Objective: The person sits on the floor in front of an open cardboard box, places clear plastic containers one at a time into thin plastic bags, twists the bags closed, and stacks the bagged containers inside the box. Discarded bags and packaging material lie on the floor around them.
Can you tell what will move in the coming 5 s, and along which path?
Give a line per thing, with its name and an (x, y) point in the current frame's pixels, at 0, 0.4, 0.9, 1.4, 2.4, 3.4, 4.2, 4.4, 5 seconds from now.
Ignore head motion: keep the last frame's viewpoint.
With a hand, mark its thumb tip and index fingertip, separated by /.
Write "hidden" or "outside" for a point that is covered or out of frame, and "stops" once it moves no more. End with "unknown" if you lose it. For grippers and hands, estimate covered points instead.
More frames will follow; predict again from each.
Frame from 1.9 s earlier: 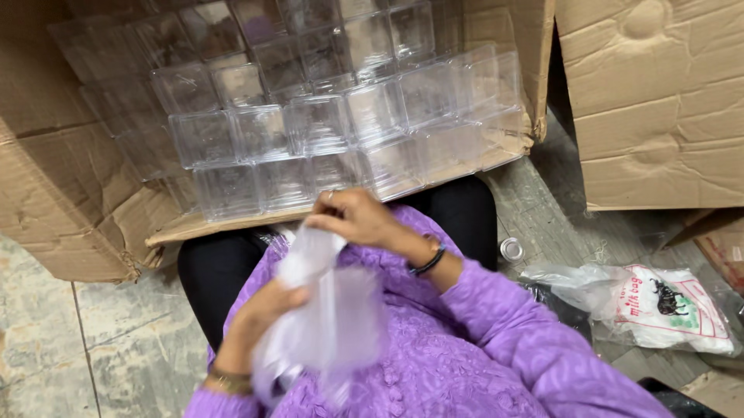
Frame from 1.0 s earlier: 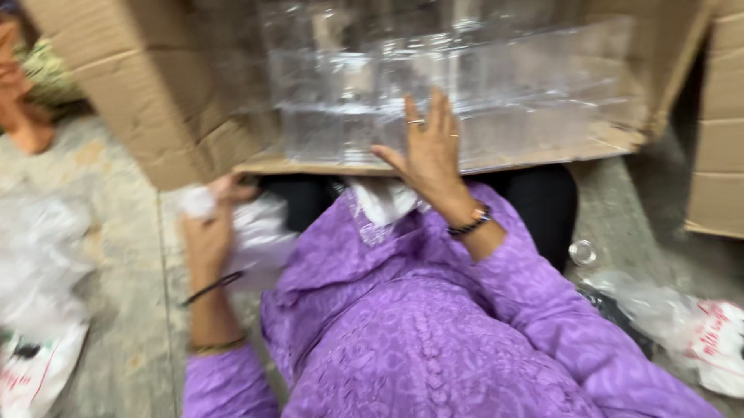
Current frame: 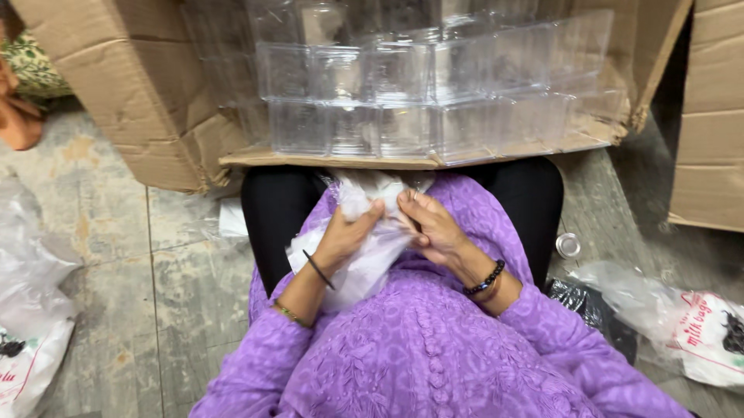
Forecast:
bunch of thin plastic bags: (363, 258) (368, 240) (404, 228) (354, 275) (197, 247) (366, 228) (366, 216) (362, 231) (193, 340)
clear plastic container: (407, 131) (407, 131) (433, 170) (403, 220) hidden hidden hidden hidden hidden
clear plastic container: hidden hidden hidden hidden (412, 130) (397, 134) (397, 134) (391, 169) (193, 257)
thin clear plastic bag: hidden (417, 185) (434, 176) (399, 213) hidden hidden hidden hidden hidden
thin clear plastic bag: hidden hidden hidden hidden hidden hidden (382, 151) (380, 178) (185, 262)
left hand: (380, 206)/(384, 218) (392, 156)/(396, 157) (419, 149)/(425, 158) (373, 210)/(396, 211) (160, 187)/(165, 196) (378, 168)/(373, 181) (368, 143)/(367, 128) (356, 162)/(361, 155) (189, 275)/(191, 272)
right hand: (406, 200)/(403, 209) (475, 154)/(475, 146) (481, 159)/(479, 168) (388, 174)/(389, 164) (413, 132)/(420, 96) (398, 160)/(400, 164) (433, 129)/(433, 147) (420, 147)/(421, 155) (370, 189)/(373, 183)

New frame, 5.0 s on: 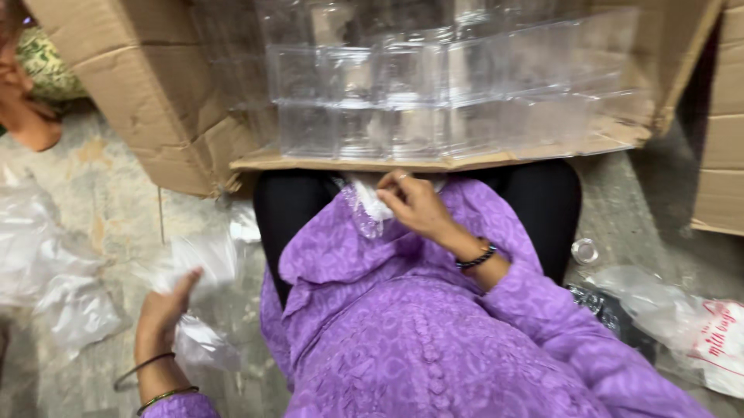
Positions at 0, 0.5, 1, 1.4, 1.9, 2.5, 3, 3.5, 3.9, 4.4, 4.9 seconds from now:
bunch of thin plastic bags: (203, 343) (250, 280) (179, 270) (389, 206) (443, 238) (456, 219) (434, 219) (470, 194) (461, 216) (387, 290) (243, 327)
clear plastic container: hidden hidden hidden hidden hidden hidden hidden (514, 124) (499, 153) (438, 271) (219, 261)
thin clear plastic bag: hidden hidden hidden hidden hidden hidden hidden (492, 118) (479, 151) (437, 267) (217, 263)
left hand: (199, 278)/(202, 275) (256, 218)/(244, 229) (165, 219)/(155, 235) (368, 147)/(381, 136) (466, 181)/(458, 139) (490, 172)/(485, 169) (485, 184)/(470, 195) (489, 114)/(494, 96) (475, 139)/(478, 129) (407, 247)/(419, 250) (200, 253)/(215, 270)
right hand: (379, 193)/(382, 188) (398, 198)/(400, 192) (409, 207)/(411, 202) (404, 201)/(411, 163) (480, 179)/(479, 161) (513, 181)/(510, 177) (521, 183)/(516, 185) (564, 113)/(570, 100) (545, 152)/(537, 161) (428, 202)/(435, 199) (521, 151)/(587, 100)

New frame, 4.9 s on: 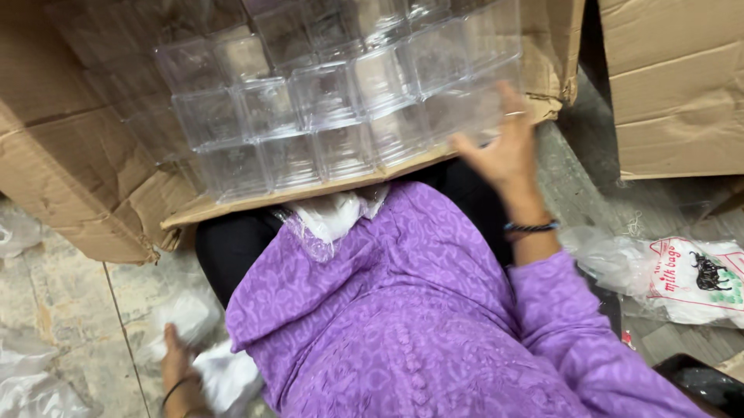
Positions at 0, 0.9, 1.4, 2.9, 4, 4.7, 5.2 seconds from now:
bunch of thin plastic bags: (227, 377) (351, 218) (364, 235) (320, 251) (289, 331) (179, 323) (253, 240)
clear plastic container: (482, 116) (341, 158) (341, 158) (341, 158) (343, 241) hidden hidden
clear plastic container: hidden hidden hidden hidden hidden (327, 117) (297, 172)
thin clear plastic bag: hidden hidden hidden (356, 206) (339, 241) hidden hidden
left hand: (162, 314)/(184, 326) (299, 161)/(315, 135) (349, 177)/(346, 168) (322, 175)/(330, 178) (296, 294)/(309, 285) (172, 287)/(158, 288) (254, 219)/(239, 172)
right hand: (451, 142)/(496, 82) (378, 187)/(379, 157) (380, 177)/(378, 168) (420, 163)/(417, 158) (310, 198)/(309, 191) (346, 138)/(347, 90) (303, 211)/(283, 174)

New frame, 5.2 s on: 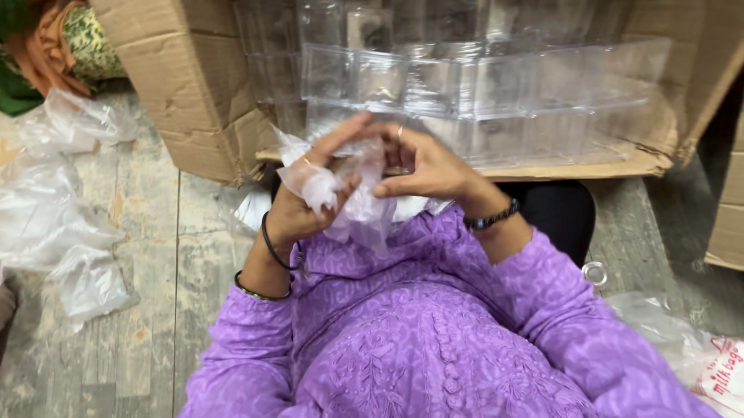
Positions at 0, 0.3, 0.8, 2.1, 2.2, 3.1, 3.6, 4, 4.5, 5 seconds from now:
bunch of thin plastic bags: (343, 195) (396, 222) (400, 221) (385, 199) (381, 203) (278, 282) (242, 270) (377, 209) (400, 210) (405, 231)
clear plastic container: (401, 145) (401, 145) (401, 145) (401, 145) (443, 142) (238, 191) (212, 208) (240, 193) stops
clear plastic container: hidden hidden hidden hidden hidden hidden (500, 83) (440, 148) (430, 143) (430, 143)
thin clear plastic bag: hidden hidden hidden (420, 130) (404, 137) (238, 193) (212, 211) (237, 204) stops
left hand: (351, 176)/(352, 130) (397, 166)/(389, 120) (404, 165)/(400, 170) (392, 114)/(396, 105) (391, 133)/(396, 126) (223, 232)/(247, 220) (233, 208)/(213, 233) (340, 141)/(362, 127) (400, 158)/(392, 166) (410, 174)/(410, 184)
right hand: (386, 186)/(376, 147) (418, 196)/(418, 176) (437, 163)/(431, 164) (463, 115)/(462, 122) (465, 130)/(461, 143) (396, 144)/(404, 126) (488, 104)/(525, 48) (429, 147)/(445, 105) (431, 169)/(428, 168) (450, 164)/(445, 174)

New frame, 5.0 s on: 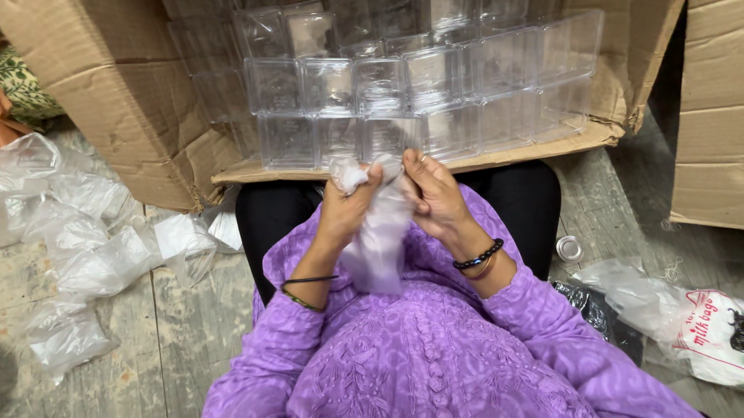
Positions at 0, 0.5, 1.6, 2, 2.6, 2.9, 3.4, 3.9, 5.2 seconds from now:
bunch of thin plastic bags: (378, 232) (364, 203) (213, 336) (199, 318) (301, 217) (356, 223) (365, 228) (372, 237) (331, 298)
clear plastic container: (386, 145) (386, 145) (185, 274) (192, 253) stops
clear plastic container: hidden hidden (504, 48) (487, 69) (387, 143) (387, 143) (387, 143) (387, 143) (372, 225)
thin clear plastic bag: hidden (372, 145) (182, 274) (189, 256) stops
left hand: (374, 175)/(376, 185) (365, 124)/(366, 118) (163, 290)/(190, 294) (187, 249)/(156, 268) (336, 145)/(331, 125) (360, 166)/(355, 158) (372, 173)/(365, 193) (376, 190)/(377, 201) (340, 220)/(358, 221)
right hand: (412, 160)/(409, 171) (425, 116)/(426, 128) (469, 89)/(498, 13) (472, 70)/(512, 28) (360, 208)/(369, 147) (387, 158)/(381, 151) (404, 173)/(399, 170) (415, 179)/(410, 187) (370, 179)/(364, 175)

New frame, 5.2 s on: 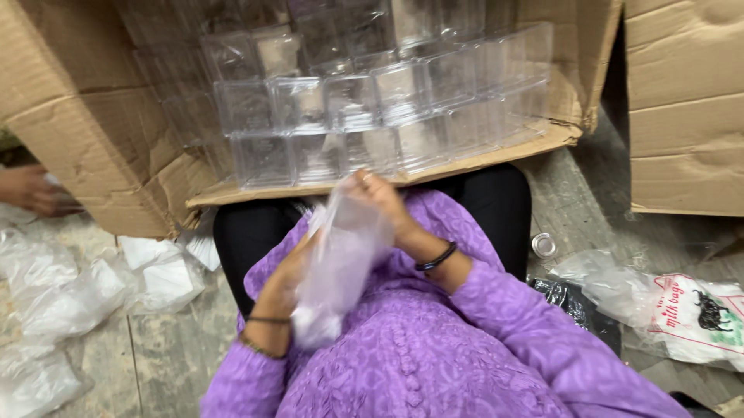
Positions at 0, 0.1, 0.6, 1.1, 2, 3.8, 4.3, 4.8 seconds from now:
bunch of thin plastic bags: (316, 316) (298, 339) (230, 362) (216, 270) (345, 253) (252, 347) (205, 335) (148, 182)
clear plastic container: (352, 238) (349, 271) (179, 291) (174, 285) (154, 262) hidden hidden hidden
clear plastic container: hidden (522, 61) (514, 63) (372, 156) (373, 155) (244, 266) (159, 268) hidden
thin clear plastic bag: (346, 238) (346, 268) (176, 297) (171, 290) (154, 265) hidden hidden hidden
thin clear plastic bag: hidden hidden hidden hidden hidden (236, 268) (159, 268) hidden
left hand: (321, 235)/(339, 235) (312, 268)/(332, 264) (170, 300)/(193, 307) (193, 218)/(199, 219) (345, 189)/(342, 197) (211, 307)/(227, 320) (179, 269)/(161, 308) (233, 115)/(199, 121)
right hand: (347, 193)/(341, 189) (327, 216)/(327, 211) (488, 76)/(542, 14) (348, 173)/(373, 115) (375, 181)/(373, 192) (328, 235)/(330, 233) (377, 175)/(383, 173) (487, 72)/(528, 13)

